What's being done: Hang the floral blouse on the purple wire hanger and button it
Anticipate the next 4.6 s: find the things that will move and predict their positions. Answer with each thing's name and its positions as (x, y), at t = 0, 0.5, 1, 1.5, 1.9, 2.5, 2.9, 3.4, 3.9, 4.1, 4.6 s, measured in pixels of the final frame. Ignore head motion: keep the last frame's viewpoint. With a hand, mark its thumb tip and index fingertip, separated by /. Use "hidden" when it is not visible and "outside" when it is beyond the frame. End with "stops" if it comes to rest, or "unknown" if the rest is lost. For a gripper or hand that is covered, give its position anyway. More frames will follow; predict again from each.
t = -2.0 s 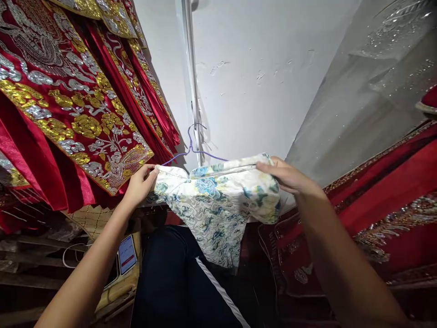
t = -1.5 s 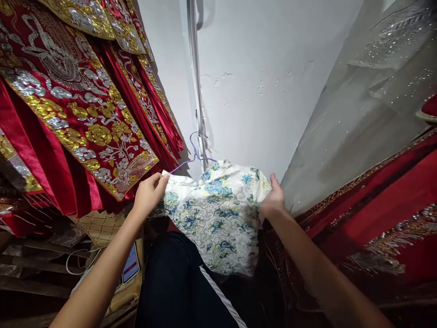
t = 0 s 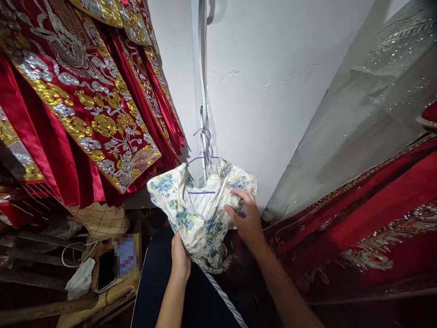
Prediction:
white and blue floral blouse: (203, 214) (196, 210) (195, 211) (211, 204) (209, 206) (201, 208) (231, 225) (226, 253) (203, 217) (199, 228) (211, 225)
purple wire hanger: (205, 173) (205, 173) (205, 173) (205, 173) (205, 173) (205, 173) (205, 173) (205, 173) (205, 173) (205, 173) (224, 174)
left hand: (184, 228)/(187, 226) (189, 234)/(195, 230) (185, 234)/(187, 228) (217, 240)/(216, 250) (205, 213)/(206, 203) (146, 195)/(149, 189) (206, 218)/(206, 223) (214, 215)/(214, 200) (177, 219)/(167, 231) (168, 227)/(160, 235) (182, 182)/(188, 175)
right hand: (227, 208)/(228, 197) (208, 225)/(207, 233) (212, 232)/(217, 246) (213, 219)/(213, 230) (216, 172)/(216, 180) (208, 220)/(210, 231) (228, 251)/(233, 266) (214, 232)/(201, 225) (219, 175)/(217, 174) (217, 189)/(220, 194) (229, 205)/(226, 207)

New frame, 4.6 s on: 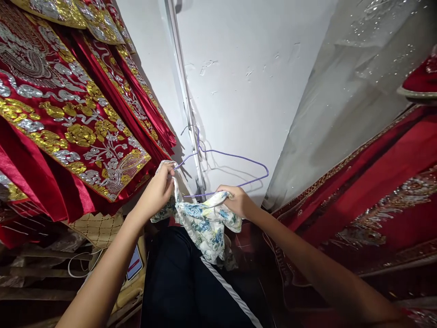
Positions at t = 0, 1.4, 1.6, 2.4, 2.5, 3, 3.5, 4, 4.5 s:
white and blue floral blouse: (205, 221) (220, 198) (228, 195) (198, 223) (202, 207) (214, 206) (205, 199) (209, 200) (213, 205)
purple wire hanger: (213, 169) (202, 156) (215, 147) (171, 187) (175, 164) (191, 168) (192, 164) stops
left hand: (171, 182)/(177, 174) (163, 169)/(166, 168) (173, 161)/(177, 158) (154, 182)/(152, 175) (160, 184)/(160, 177) (212, 221)/(212, 223) (211, 233)/(215, 217) (198, 190)/(188, 169) (205, 171)/(200, 146)
right hand: (221, 199)/(219, 201) (264, 152)/(260, 155) (277, 166)/(272, 164) (236, 163)/(238, 176) (237, 148)/(239, 160) (262, 169)/(257, 173) (215, 240)/(213, 230) (210, 231)/(215, 237) (223, 204)/(221, 194)

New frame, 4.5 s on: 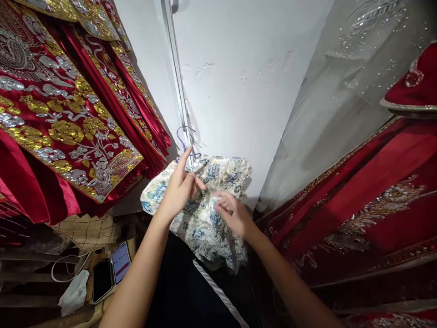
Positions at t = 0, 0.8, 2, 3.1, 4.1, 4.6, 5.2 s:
white and blue floral blouse: (205, 208) (205, 198) (199, 243) (193, 220) (193, 220) (203, 203) (201, 203)
purple wire hanger: (191, 160) (191, 160) (191, 160) (191, 160) (193, 170) (186, 163) (176, 159)
left hand: (197, 173)/(193, 147) (195, 200)/(195, 186) (198, 238)/(200, 228) (167, 230)/(171, 234) (161, 176)/(166, 172) (148, 169)/(149, 168) (152, 171)/(154, 179)
right hand: (215, 207)/(214, 197) (228, 157)/(228, 162) (189, 211)/(188, 224) (213, 173)/(208, 162) (225, 189)/(225, 172) (239, 169)/(239, 171) (259, 149)/(233, 154)

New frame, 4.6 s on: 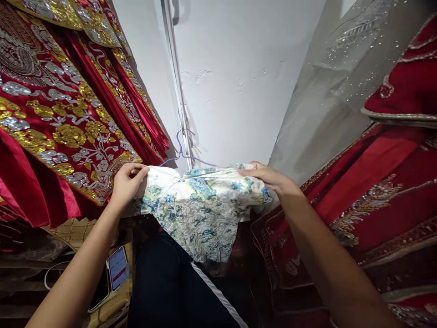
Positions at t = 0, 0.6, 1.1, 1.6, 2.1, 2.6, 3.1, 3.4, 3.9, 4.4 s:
white and blue floral blouse: (203, 205) (201, 205) (188, 271) (187, 220) (186, 214) (182, 210) (178, 213) (195, 200) (187, 212) (193, 213)
purple wire hanger: (188, 167) (180, 163) (151, 241) (194, 178) (184, 172) stops
left hand: (150, 172)/(150, 172) (154, 174)/(155, 182) (158, 182)/(178, 191) (155, 203)/(168, 203) (170, 229)/(172, 227) (177, 241)/(179, 234) (161, 241)/(156, 238) (196, 237)/(193, 232) (197, 234)/(201, 235) (190, 176)/(192, 177)
right hand: (238, 172)/(238, 174) (256, 153)/(231, 158) (201, 212)/(197, 179) (227, 195)/(230, 170) (217, 202)/(218, 181) (195, 224)/(197, 237) (196, 226)/(201, 236) (194, 237)/(196, 247) (201, 167)/(202, 170) (192, 179)/(193, 187)

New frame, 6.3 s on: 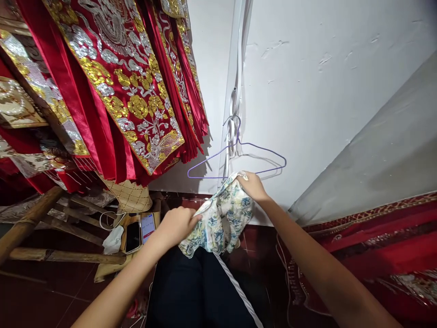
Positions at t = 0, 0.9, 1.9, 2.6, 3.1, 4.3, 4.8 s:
white and blue floral blouse: (220, 219) (219, 215) (253, 202) (257, 227) (219, 241) (240, 190) (239, 196)
purple wire hanger: (237, 159) (258, 168) (238, 158) (242, 187) (212, 223) (232, 156) (227, 161)
left hand: (201, 218)/(193, 228) (193, 176)/(206, 159) (207, 162)/(208, 159) (242, 164)/(252, 168) (213, 213)/(213, 222) (228, 197)/(229, 190) (233, 221)/(238, 227)
right hand: (238, 178)/(239, 183) (240, 196)/(234, 199) unknown

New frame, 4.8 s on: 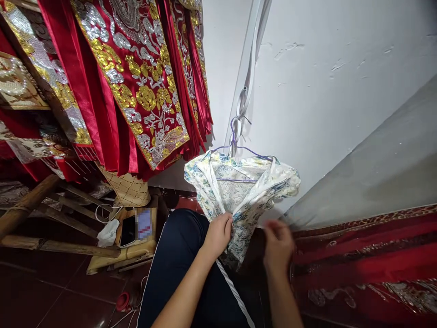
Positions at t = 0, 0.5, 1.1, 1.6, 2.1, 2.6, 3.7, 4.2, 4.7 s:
white and blue floral blouse: (239, 196) (235, 193) (235, 193) (232, 193) (240, 198) (256, 202) (224, 222) (225, 235) (259, 249)
left hand: (232, 220)/(236, 227) (239, 204)/(231, 198) (244, 166)/(233, 165) (243, 176)/(238, 169) (238, 174)/(231, 164) (231, 195)/(228, 188) (206, 173)/(200, 187) (237, 222)/(237, 227) unknown

